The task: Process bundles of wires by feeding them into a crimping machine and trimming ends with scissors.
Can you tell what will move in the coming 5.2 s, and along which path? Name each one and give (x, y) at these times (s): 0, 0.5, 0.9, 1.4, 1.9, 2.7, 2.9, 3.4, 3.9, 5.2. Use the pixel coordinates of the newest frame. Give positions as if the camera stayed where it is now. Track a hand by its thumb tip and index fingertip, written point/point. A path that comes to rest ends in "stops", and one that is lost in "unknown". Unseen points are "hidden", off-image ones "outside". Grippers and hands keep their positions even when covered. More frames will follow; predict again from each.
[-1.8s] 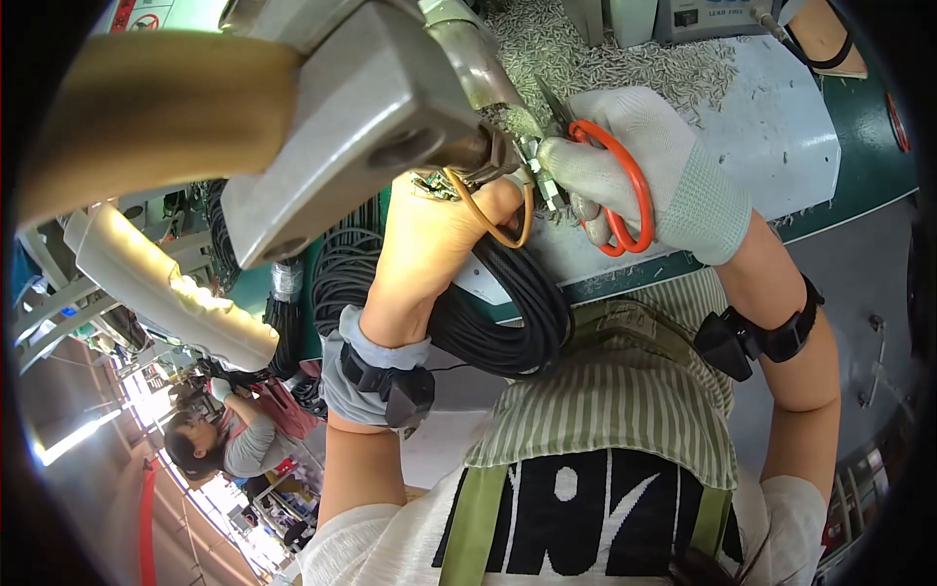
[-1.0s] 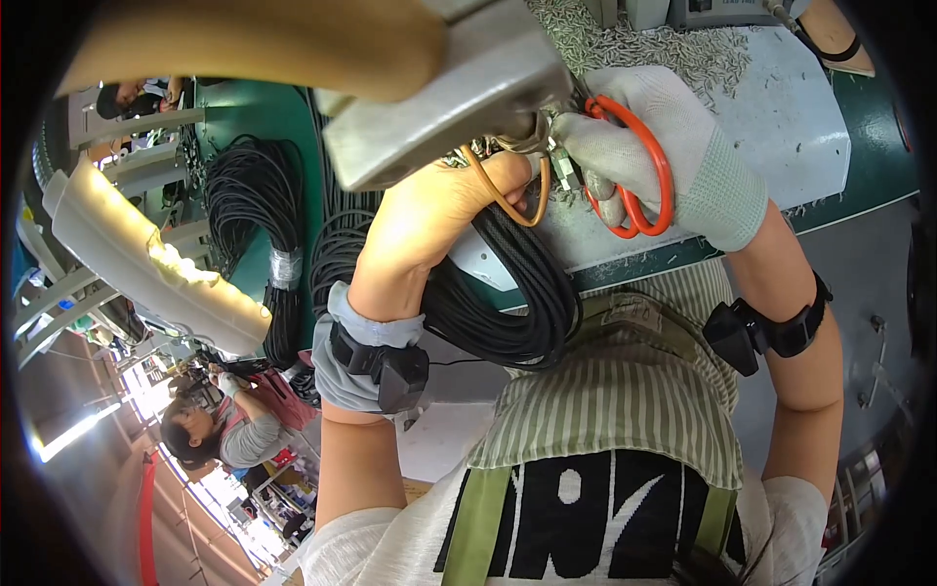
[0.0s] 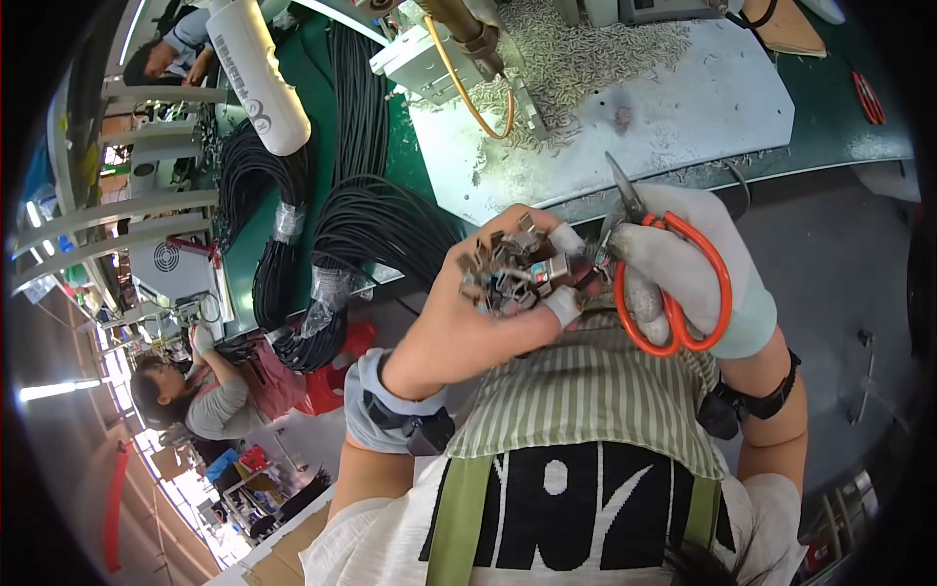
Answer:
orange-handled scissors: (654, 264) (696, 365) (648, 316) (644, 317) (647, 312) (596, 105) (560, 84) (556, 82) (566, 84) (719, 257)
black cable bundle with metal connectors: (410, 242) (446, 247) (409, 228) (421, 231) (422, 226) (464, 247) (462, 229) (461, 216) (460, 213) (435, 210)
left hand: (576, 306)/(569, 239) (586, 388)/(628, 363) (564, 281)/(570, 244) (589, 273)/(580, 231) (595, 266)/(575, 236) (475, 113)/(476, 112) (484, 102)/(488, 106) (488, 97)/(491, 111) (490, 96)/(488, 111) (618, 263)/(619, 200)
right hand: (620, 241)/(623, 270) (658, 351)/(675, 381) (626, 290)/(631, 264) (636, 299)/(636, 260) (627, 281)/(637, 260) (556, 96)/(580, 120) (519, 80)/(551, 96) (515, 72)/(548, 96) (521, 78)/(538, 97) (681, 203)/(683, 258)

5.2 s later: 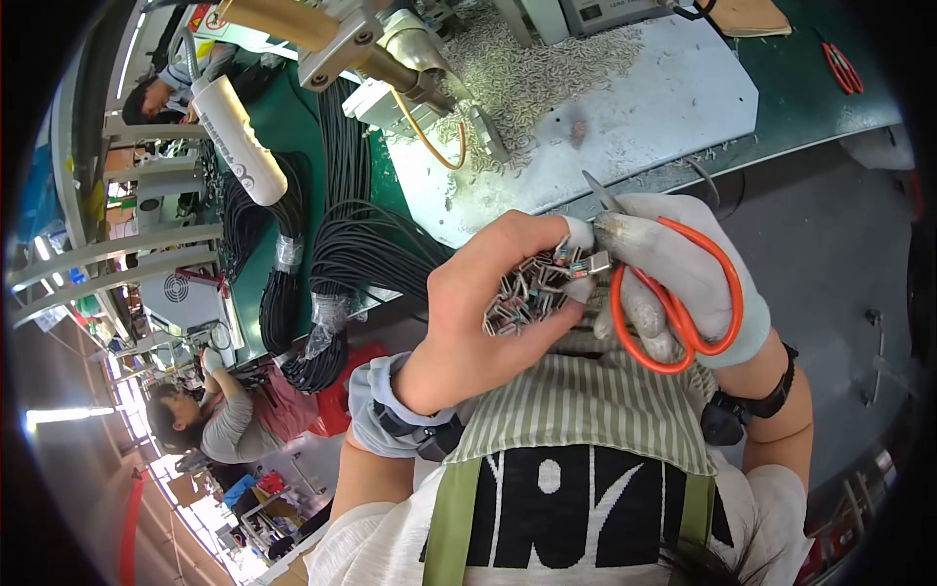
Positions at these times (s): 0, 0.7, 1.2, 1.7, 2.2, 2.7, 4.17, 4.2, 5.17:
orange-handled scissors: (659, 275) (668, 296) (644, 377) (591, 328) (623, 347) (578, 324) (520, 111) stops
black cable bundle with metal connectors: (398, 252) (397, 265) (390, 281) (363, 271) (395, 278) (371, 264) (435, 255) (435, 255) (434, 267)
left hand: (570, 286)/(560, 230) (568, 323)/(578, 282) (550, 415)/(577, 404) (524, 300)/(494, 281) (556, 321)/(552, 291) (527, 283)/(512, 257) (454, 131)/(451, 148) (455, 131)/(451, 148) (455, 133)/(454, 139)
right hand: (614, 229)/(624, 278) (613, 272)/(626, 305) (601, 386)/(615, 405) (592, 292)/(579, 267) (589, 336)/(603, 328) (561, 296)/(564, 282) (480, 110)/(508, 127) stops

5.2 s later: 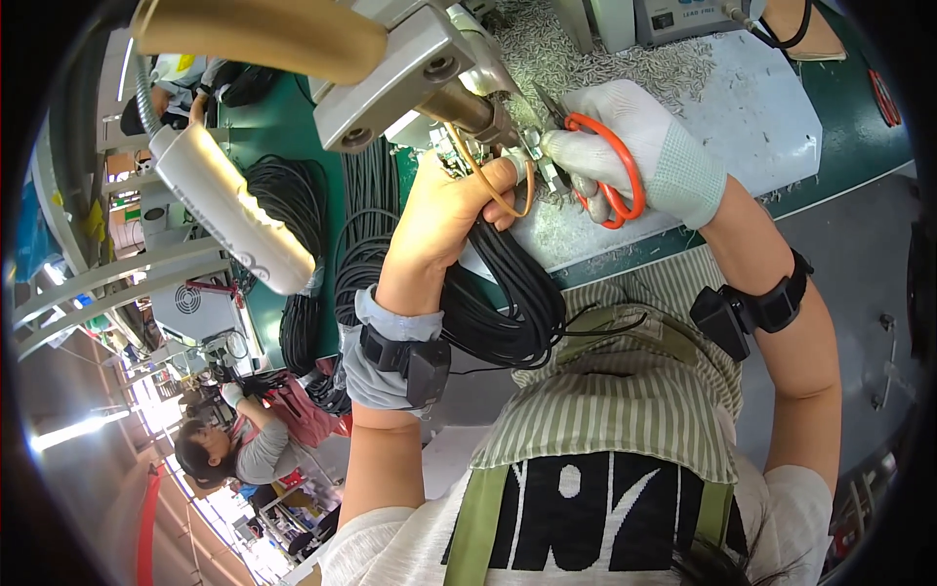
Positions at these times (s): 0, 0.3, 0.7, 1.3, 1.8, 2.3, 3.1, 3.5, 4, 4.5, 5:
orange-handled scissors: (594, 152) (594, 150) (600, 152) (685, 369) (715, 435) (707, 450) (664, 438) (658, 421) (646, 398) (640, 383) (665, 247)
black cable bundle with metal connectors: (492, 328) (490, 321) (498, 330) (433, 340) (451, 375) (474, 378) (442, 380) (436, 368) (423, 353) (425, 332) (509, 357)
left hand: (514, 166)/(513, 175) (511, 164)/(511, 174) (515, 174)/(516, 182) (596, 376)/(597, 353) (621, 413)/(624, 385) (610, 455)/(646, 447) (607, 411)/(587, 392) (604, 393)/(588, 362) (597, 365)/(575, 338) (589, 340)/(571, 313) (506, 219)/(504, 219)
right hand: (546, 146)/(575, 165) (547, 145)/(577, 167) (550, 150)/(581, 173) (679, 330)/(675, 301) (681, 417)/(687, 388) (672, 444)/(673, 467) (649, 417)/(655, 401) (638, 399)/(649, 385) (614, 403)/(619, 388) (612, 384)/(608, 388) (632, 220)/(635, 239)

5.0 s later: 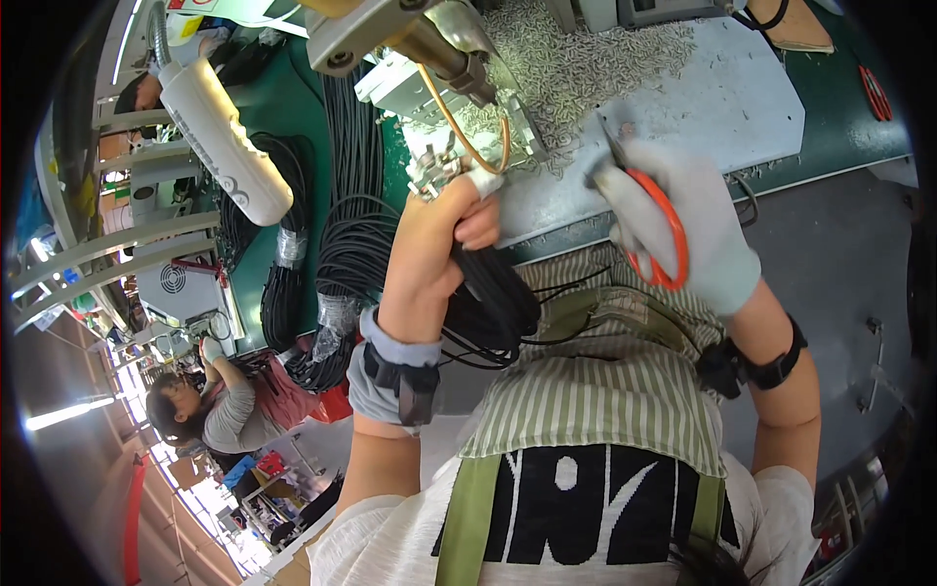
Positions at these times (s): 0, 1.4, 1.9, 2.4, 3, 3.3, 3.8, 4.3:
orange-handled scissors: (643, 202) (576, 119) (734, 231) (613, 328) (702, 384) (696, 403) (676, 388) (692, 396)
black cable bundle with metal connectors: (483, 315) (475, 279) (377, 263) (397, 307) (446, 320) (449, 333) (402, 307) (470, 323)
left hand: (483, 174)/(481, 175) (493, 141)/(493, 156) (497, 245)/(503, 232) (563, 364)/(565, 287) (614, 367)/(618, 347) (604, 400)/(620, 389) (589, 347)/(574, 321) (636, 363)/(643, 354)
right hand: (608, 173)/(613, 195) (526, 116)/(549, 135) (697, 206)/(701, 194) (578, 329)/(588, 316) (686, 359)/(676, 344) (656, 380)/(656, 403) (668, 359)/(679, 340) (667, 387)/(679, 371)

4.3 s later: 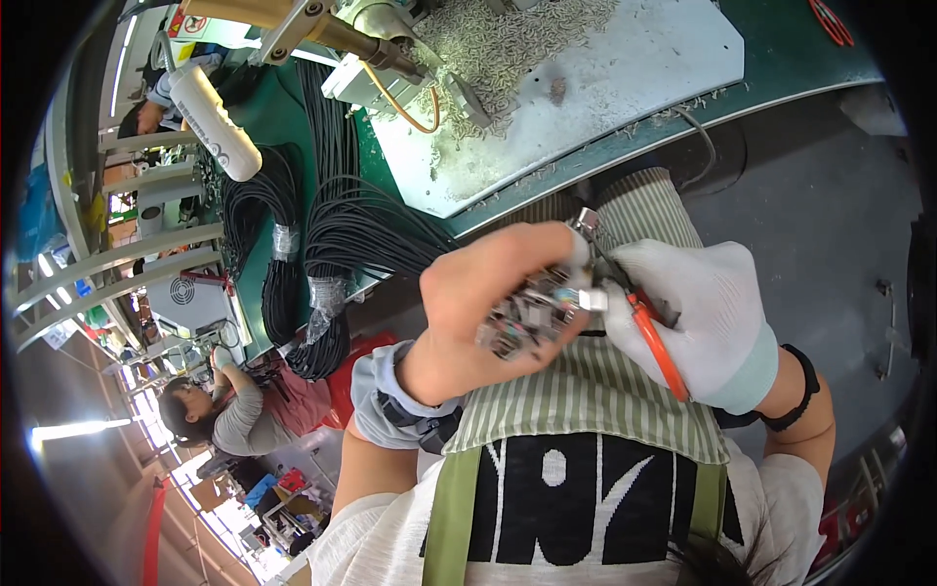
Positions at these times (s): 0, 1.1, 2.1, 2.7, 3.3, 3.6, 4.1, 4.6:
orange-handled scissors: (640, 311) (535, 111) (491, 72) (574, 104) (485, 299) (469, 298) (561, 263) (583, 240)
black cable bundle with metal connectors: (389, 237) (434, 257) (419, 224) (419, 253) (342, 262) (353, 261) (348, 267) (353, 261)
left hand: (567, 275)/(563, 257) (430, 131)/(423, 122) (436, 107)/(435, 93) (384, 142)/(399, 151) (404, 217)/(423, 229) (418, 219)/(439, 221) (475, 277)/(488, 256) (507, 285)/(508, 241)
right hand: (610, 302)/(619, 283) (500, 106)/(531, 126) (450, 72)/(484, 89) (536, 79)/(551, 97) (468, 288)/(450, 267) (469, 280)/(462, 264) (511, 269)/(524, 236) (536, 245)/(540, 245)

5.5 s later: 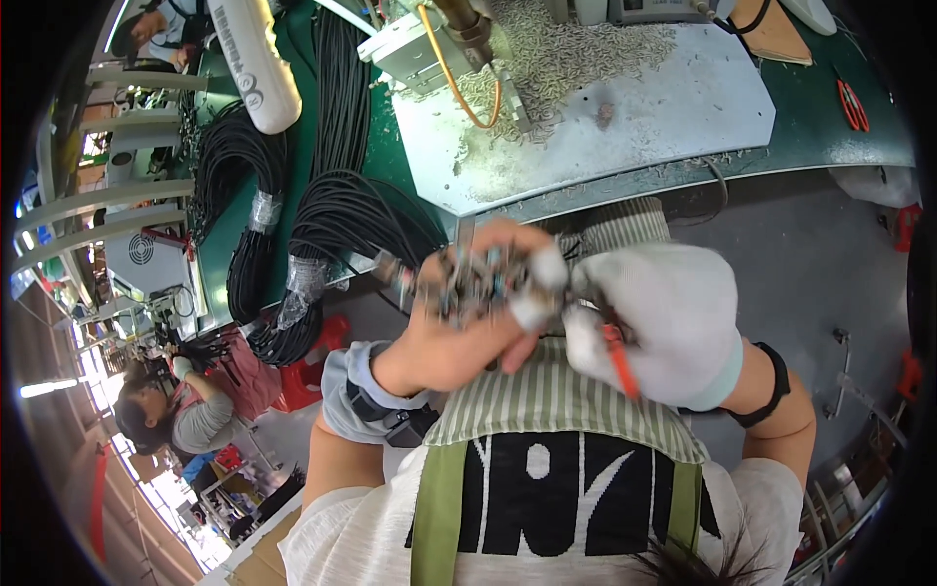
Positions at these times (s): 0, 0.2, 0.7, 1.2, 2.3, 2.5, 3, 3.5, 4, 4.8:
orange-handled scissors: (613, 340) (634, 287) (645, 325) (615, 308) (594, 91) (565, 74) (564, 72) (563, 75) (668, 149) (661, 263)
black cable bundle with metal connectors: (384, 226) (358, 221) (384, 231) (380, 227) (456, 231) (450, 204) (450, 202) (449, 209) (454, 241) (398, 214)
left hand: (548, 319)/(562, 278) (539, 285)/(534, 242) (568, 270)/(556, 217) (559, 267)/(540, 237) (484, 91)/(472, 96) (485, 92)/(474, 101) (487, 90)/(473, 109) (484, 87)/(479, 104) (458, 138)/(463, 139) (571, 282)/(595, 232)
right hand: (570, 318)/(581, 299) (601, 275)/(605, 229) (604, 310)/(615, 286) (600, 274)/(601, 247) (550, 71)/(577, 101) (522, 62)/(549, 88) (521, 59)/(548, 84) (517, 65)/(547, 88) (634, 127)/(648, 140) (624, 232)/(633, 269)

